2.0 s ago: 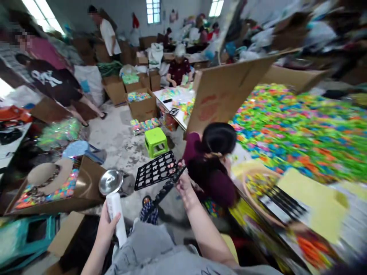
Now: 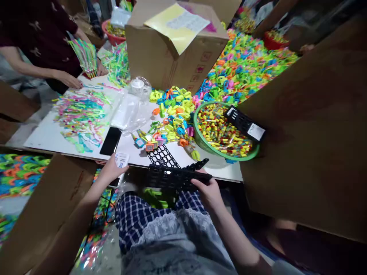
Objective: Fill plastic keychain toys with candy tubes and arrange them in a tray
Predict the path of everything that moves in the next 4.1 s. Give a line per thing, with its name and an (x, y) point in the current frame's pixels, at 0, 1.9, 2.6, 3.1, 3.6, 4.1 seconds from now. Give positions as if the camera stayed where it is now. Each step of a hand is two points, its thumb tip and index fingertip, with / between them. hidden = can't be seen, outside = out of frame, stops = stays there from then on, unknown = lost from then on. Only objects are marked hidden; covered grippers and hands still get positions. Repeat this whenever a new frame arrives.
white power bank with cable: (120, 167) (126, 151) stops
black plastic grid tray: (171, 180) (188, 195) (221, 211) (201, 186) (169, 155) (167, 149)
black plastic grid tray: (192, 169) (192, 180) (258, 189) (246, 177) (224, 135) (222, 132)
right hand: (190, 180)/(194, 173) (198, 202)/(195, 187) (248, 210)/(256, 204) (224, 196)/(224, 196) (251, 137)/(249, 131) (253, 146)/(255, 140)

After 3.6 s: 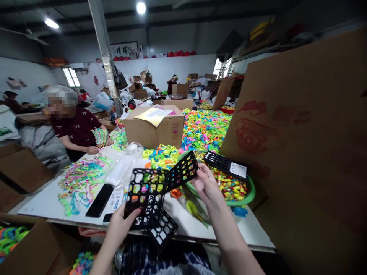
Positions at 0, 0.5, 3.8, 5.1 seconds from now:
black plastic grid tray: (144, 199) (142, 191) (117, 219) (119, 217)
yellow sheet of white labels: (155, 115) (155, 115) (162, 168) (164, 171)
left hand: (139, 206)/(138, 203) (131, 198)/(134, 197) (106, 223)/(101, 219) (101, 228)/(102, 221)
right hand: (198, 169)/(198, 166) (207, 177)/(209, 173) (167, 179)/(164, 172) (157, 182)/(156, 179)

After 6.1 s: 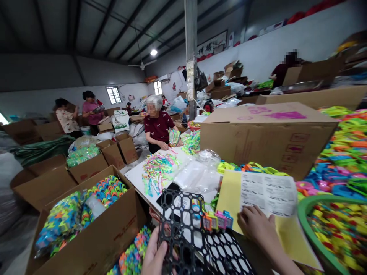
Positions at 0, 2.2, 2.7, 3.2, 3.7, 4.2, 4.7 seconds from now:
black plastic grid tray: (181, 233) (240, 199) (251, 205) (268, 213) (229, 248) (246, 265) outside
yellow sheet of white labels: (261, 210) (259, 188) (272, 200) (253, 202) stops
left hand: (164, 237)/(165, 224) (244, 208)/(247, 206) unknown
right hand: (242, 214)/(240, 217) (275, 198)/(266, 201) (318, 196)/(303, 194) outside outside outside outside

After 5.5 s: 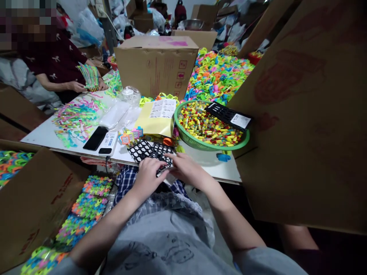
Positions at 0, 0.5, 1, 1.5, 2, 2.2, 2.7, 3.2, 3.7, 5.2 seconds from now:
black plastic grid tray: (162, 159) (163, 161) (163, 161) (163, 161) (163, 161) (162, 163) (163, 157) (160, 163) (157, 169) (152, 175)
white printed label sticker: (168, 176) (160, 157) (164, 147) (164, 147) (163, 149) (163, 150) (166, 146) (163, 149) (155, 152) (149, 160)
left hand: (166, 170)/(167, 167) (158, 157)/(158, 158) (157, 152)/(158, 151) (157, 144)/(154, 138) (157, 150)/(160, 143) (156, 151)/(159, 143) (161, 147)/(162, 135) (156, 149)/(148, 134) (154, 153)/(151, 150) (141, 153)/(145, 152)
right hand: (172, 169)/(163, 155) (174, 158)/(181, 149) (169, 146)/(178, 139) (170, 146)/(176, 139) (168, 149)/(173, 142) (168, 149)/(173, 139) (171, 146)/(177, 137) (177, 142)/(180, 136) (165, 140)/(167, 139) (157, 150)/(156, 147)

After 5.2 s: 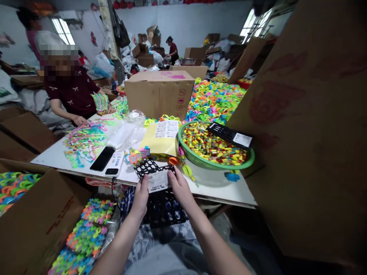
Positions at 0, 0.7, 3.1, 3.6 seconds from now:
left hand: (151, 174)/(152, 172) (162, 193)/(159, 180) unknown
right hand: (166, 171)/(164, 168) (169, 172)/(166, 170) (163, 142)/(164, 140) (163, 138)/(166, 135)

